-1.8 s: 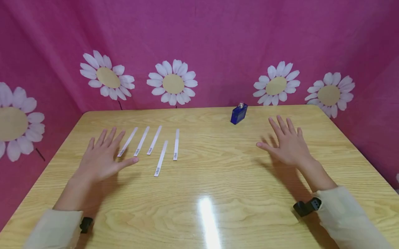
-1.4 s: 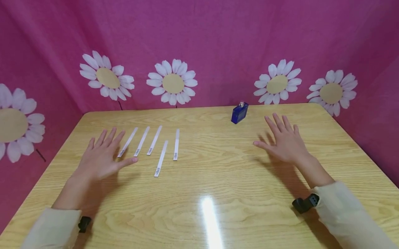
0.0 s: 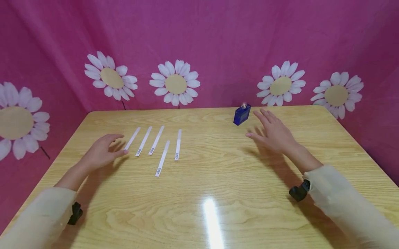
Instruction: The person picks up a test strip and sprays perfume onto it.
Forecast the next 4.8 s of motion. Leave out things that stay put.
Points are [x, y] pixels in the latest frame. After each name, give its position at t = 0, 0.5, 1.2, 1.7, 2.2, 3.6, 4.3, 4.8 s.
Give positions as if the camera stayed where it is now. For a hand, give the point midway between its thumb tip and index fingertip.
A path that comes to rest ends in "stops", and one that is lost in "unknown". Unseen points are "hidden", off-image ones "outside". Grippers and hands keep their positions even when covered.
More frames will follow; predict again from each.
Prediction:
blue perfume bottle: [242, 115] [242, 115] [242, 114] [242, 114] [242, 114] [246, 120] [242, 128] [237, 133]
white paper test strip: [132, 140] [132, 140] [131, 140] [131, 140] [134, 138] [143, 132] [161, 136] [175, 141]
left hand: [132, 143] [133, 147] [133, 148] [133, 148] [132, 146] [145, 139] [161, 145] [173, 150]
right hand: [251, 123] [248, 118] [244, 110] [242, 109] [241, 110] [244, 112] [239, 121] [234, 124]

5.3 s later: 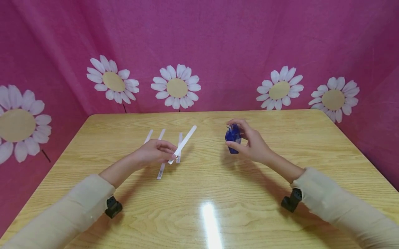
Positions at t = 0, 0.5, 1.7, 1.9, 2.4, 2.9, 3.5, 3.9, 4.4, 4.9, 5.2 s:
blue perfume bottle: [233, 138] [226, 140] [227, 149] [229, 151] [244, 148] [257, 147] [263, 147] [262, 148] [260, 150] [263, 149] [263, 150]
white paper test strip: [183, 145] [188, 146] [191, 149] [186, 149] [170, 148] [151, 144] [136, 146] [140, 140] stops
left hand: [180, 153] [182, 153] [183, 155] [181, 155] [164, 154] [147, 150] [135, 150] [131, 152] [144, 149] [149, 151] [148, 150]
right hand: [228, 132] [219, 135] [218, 145] [220, 146] [236, 142] [249, 140] [254, 140] stops

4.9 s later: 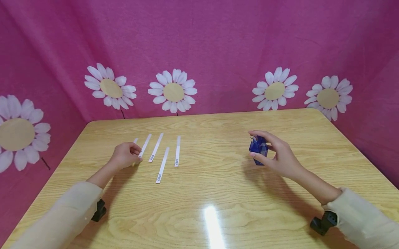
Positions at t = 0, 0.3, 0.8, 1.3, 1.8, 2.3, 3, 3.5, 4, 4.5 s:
blue perfume bottle: [259, 149] [259, 150] [259, 152] [259, 153] [254, 153] [250, 151] [237, 147] [229, 145] [226, 147] [227, 151]
white paper test strip: [145, 146] [145, 147] [149, 147] [148, 145] [160, 148] [177, 150] [183, 150] stops
left hand: [147, 155] [146, 154] [148, 153] [148, 150] [161, 153] [175, 156] [181, 156] stops
right hand: [251, 143] [251, 143] [251, 145] [250, 146] [246, 145] [242, 144] [229, 141] [219, 140] [217, 143] [218, 147]

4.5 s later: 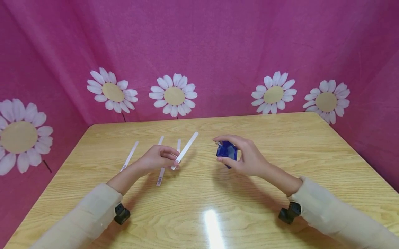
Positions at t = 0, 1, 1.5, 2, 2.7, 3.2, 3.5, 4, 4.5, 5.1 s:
blue perfume bottle: [227, 153] [254, 151] [257, 150] [254, 151] [258, 153] [258, 154] [258, 154] [257, 155] stops
white paper test strip: [185, 151] [147, 155] [139, 159] [145, 150] stops
white paper test strip: [161, 141] [161, 141] [161, 141] [161, 141] [159, 151] [159, 152] [158, 152] [163, 151] [164, 152] [161, 154]
left hand: [182, 158] [149, 162] [142, 163] [149, 159] [158, 158] [157, 159] [158, 158] [161, 157] stops
right hand: [217, 149] [246, 145] [248, 144] [247, 145] [249, 147] [250, 148] [250, 148] [249, 150] [248, 150] [247, 152]

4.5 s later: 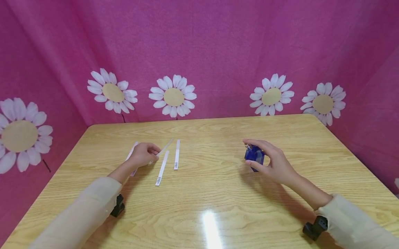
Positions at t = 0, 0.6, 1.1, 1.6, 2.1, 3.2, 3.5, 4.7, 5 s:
blue perfume bottle: [254, 156] [253, 157] [251, 158] [247, 157] [239, 153] [223, 151] [223, 151] [248, 153] [255, 154]
white paper test strip: [165, 149] [161, 152] [161, 152] [168, 154] [175, 154] [182, 155] [183, 155] [164, 157] [159, 156]
left hand: [164, 153] [161, 155] [162, 157] [169, 158] [175, 159] [182, 159] [183, 159] [166, 161] [161, 160]
right hand: [246, 151] [245, 152] [243, 152] [239, 151] [231, 148] [214, 148] [214, 148] [238, 149] [246, 150]

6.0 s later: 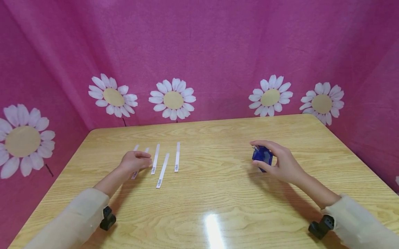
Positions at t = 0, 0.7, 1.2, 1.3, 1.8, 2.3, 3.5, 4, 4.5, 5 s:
blue perfume bottle: [262, 157] [262, 158] [261, 159] [262, 159] [261, 160] [258, 161] [245, 158] [234, 156] [231, 157] [232, 161]
white paper test strip: [163, 171] [163, 171] [165, 168] [167, 168] [165, 169] [168, 174] [195, 161] [196, 160] [194, 159] [193, 159]
left hand: [156, 158] [165, 171] [167, 176] [167, 176] [165, 175] [170, 175] [194, 167] stops
right hand: [253, 152] [253, 153] [252, 154] [252, 154] [251, 155] [250, 156] [236, 154] [225, 153] [222, 153] [223, 157]

